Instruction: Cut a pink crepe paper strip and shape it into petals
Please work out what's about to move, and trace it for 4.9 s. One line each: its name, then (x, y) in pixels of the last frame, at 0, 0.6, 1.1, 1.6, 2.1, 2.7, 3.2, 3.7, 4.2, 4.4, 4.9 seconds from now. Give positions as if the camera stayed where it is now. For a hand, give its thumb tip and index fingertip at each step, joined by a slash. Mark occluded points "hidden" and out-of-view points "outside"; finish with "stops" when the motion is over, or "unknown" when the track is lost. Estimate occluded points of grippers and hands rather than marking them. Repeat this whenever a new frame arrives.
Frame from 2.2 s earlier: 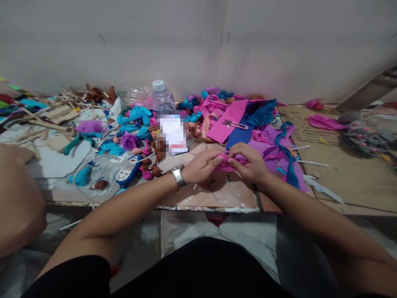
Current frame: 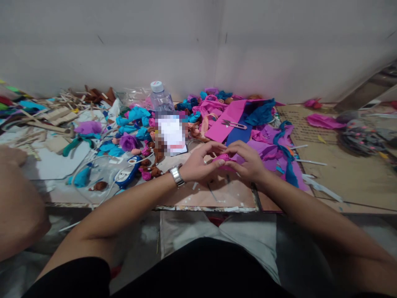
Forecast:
pink crepe paper flower bud: (224, 159) (224, 159) (224, 159) (223, 158) (224, 159) (227, 152) (227, 152) (228, 149) (226, 150) (225, 153) (223, 158)
left hand: (226, 161)/(227, 150) (225, 157)/(224, 151) (227, 159)/(225, 152) (225, 155)/(223, 148) (225, 157)/(221, 149) (219, 146)/(210, 152) (221, 153)/(216, 154) (225, 157)/(219, 158) (219, 157)/(213, 157) (216, 155)/(217, 146) (226, 160)/(225, 148)
right hand: (224, 164)/(223, 155) (227, 160)/(229, 159) (226, 158)/(229, 158) (227, 157)/(228, 157) (225, 160)/(224, 149) (229, 154)/(230, 146) (228, 156)/(232, 148) (229, 154)/(234, 146) (229, 154)/(231, 146) (227, 154)/(229, 148) (224, 163)/(218, 152)

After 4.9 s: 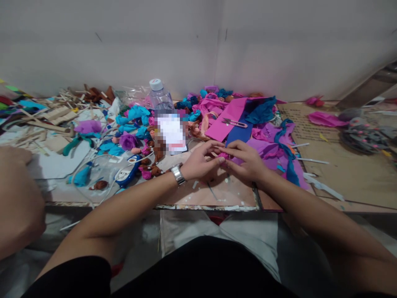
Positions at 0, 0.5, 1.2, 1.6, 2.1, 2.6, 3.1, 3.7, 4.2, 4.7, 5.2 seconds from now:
left hand: (226, 159)/(225, 147) (224, 152)/(226, 146) (227, 159)/(225, 151) (226, 158)/(226, 147) (228, 166)/(227, 157) (222, 166)/(224, 166) (221, 164)/(221, 160) (221, 165)/(218, 167) (228, 162)/(218, 171) (228, 169)/(218, 171) (226, 162)/(219, 174)
right hand: (224, 162)/(218, 150) (225, 160)/(222, 148) (224, 164)/(218, 152) (227, 158)/(222, 147) (225, 161)/(222, 150) (224, 164)/(220, 156) (224, 159)/(222, 154) (224, 161)/(220, 158) (227, 162)/(222, 159) stops

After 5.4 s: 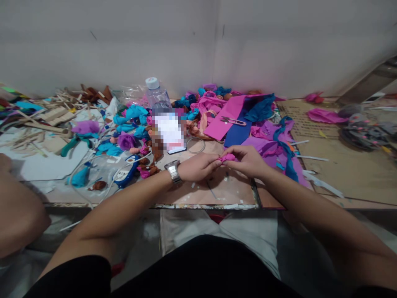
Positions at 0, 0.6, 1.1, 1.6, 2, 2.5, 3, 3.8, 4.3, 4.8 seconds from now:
pink crepe paper flower bud: (228, 157) (230, 155) (233, 160) (231, 155) (233, 159) (231, 157) (233, 161) (228, 148) (226, 152) (225, 153)
left hand: (224, 162)/(218, 171) (219, 160)/(216, 165) (228, 160)/(220, 174) (221, 162)/(215, 167) (227, 159)/(223, 172) (224, 161)/(219, 165) (228, 162)/(220, 171) (224, 154)/(225, 158) (225, 158)/(228, 156) (224, 158)/(222, 166)
right hand: (224, 163)/(221, 159) (220, 160)/(223, 157) (225, 165)/(225, 162) (220, 164)/(223, 159) (225, 166)/(226, 160) (222, 164)/(224, 160) (225, 166)/(224, 163) (227, 157)/(231, 141) (225, 160)/(228, 148) (227, 161)/(228, 151)

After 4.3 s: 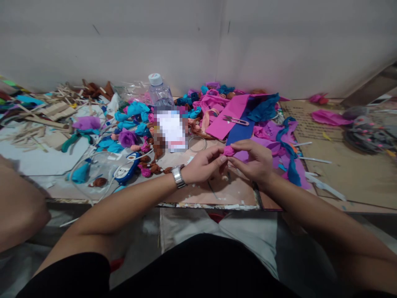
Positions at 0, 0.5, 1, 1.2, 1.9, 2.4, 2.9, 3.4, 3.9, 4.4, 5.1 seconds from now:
pink crepe paper flower bud: (229, 151) (228, 153) (227, 156) (228, 156) (232, 161) (229, 162) (227, 158) (231, 153) (233, 156) (232, 161) (231, 161)
left hand: (228, 158)/(231, 156) (227, 158)/(224, 166) (226, 159)/(229, 164) (227, 160)/(230, 162) (226, 164)/(230, 162) (227, 164)/(226, 168) (224, 161)/(225, 160) (228, 157)/(224, 161) (228, 157)/(223, 164) (226, 154)/(224, 171) (225, 151)/(224, 171)
right hand: (227, 160)/(231, 148) (229, 161)/(230, 150) (228, 166)/(229, 154) (227, 169)/(227, 144) (220, 175)/(226, 136) (216, 181)/(220, 141) (221, 171)/(219, 147) (226, 156)/(226, 153) (225, 161)/(226, 156) (226, 163)/(226, 159) (227, 164)/(225, 163)

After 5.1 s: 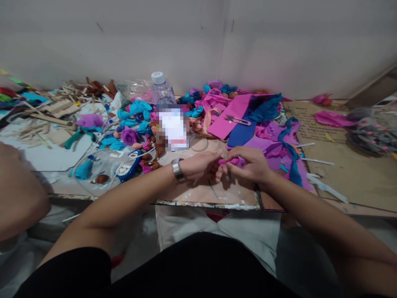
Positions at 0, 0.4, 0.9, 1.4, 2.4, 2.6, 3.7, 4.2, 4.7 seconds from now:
pink crepe paper flower bud: (232, 161) (235, 158) (237, 160) (237, 160) (233, 158) (229, 152) (223, 146) (231, 151) (234, 163)
thin roll of white tape: (199, 144) (199, 144) (199, 144) (199, 144) (199, 144) hidden hidden (234, 145) (228, 149)
left hand: (226, 150)/(225, 170) (230, 155)/(221, 167) (229, 162)/(221, 167) (228, 163)/(221, 168) (229, 163)/(225, 167) (223, 156)/(220, 157) (220, 151)/(218, 154) (226, 158)/(227, 161) (227, 167)/(231, 168)
right hand: (228, 164)/(226, 162) (228, 162)/(228, 159) (229, 164)/(228, 161) (229, 164)/(227, 162) (222, 180)/(226, 133) (230, 165)/(235, 127) (243, 139)/(238, 129) (228, 157)/(228, 134) (230, 154)/(227, 135)

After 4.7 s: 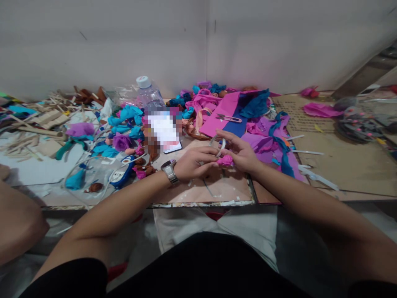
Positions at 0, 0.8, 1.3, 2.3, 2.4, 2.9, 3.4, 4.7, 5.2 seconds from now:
pink crepe paper flower bud: (226, 161) (226, 160) (226, 158) (223, 155) (223, 155) (223, 154) (223, 153) (224, 157) (222, 152)
thin roll of white tape: (218, 147) (213, 144) (214, 144) (212, 143) stops
small pink thread snips: (230, 118) (230, 118) (230, 118) (230, 118) (230, 118) (230, 118) (232, 128) (235, 138) (235, 136)
left hand: (219, 165)/(223, 166) (219, 165)/(220, 165) (218, 162)/(221, 163) (216, 160)/(218, 160) (216, 160)/(218, 160) (217, 160)/(215, 161) (215, 158)/(216, 159) (217, 162)/(217, 163) (216, 157)/(216, 160)
right hand: (221, 152)/(217, 134) (221, 151)/(226, 148) (221, 148)/(222, 146) (227, 141)/(223, 133) (229, 137)/(226, 128) (232, 136)/(234, 122) (234, 134)/(233, 129) (221, 147)/(224, 147) (223, 143)/(222, 141)

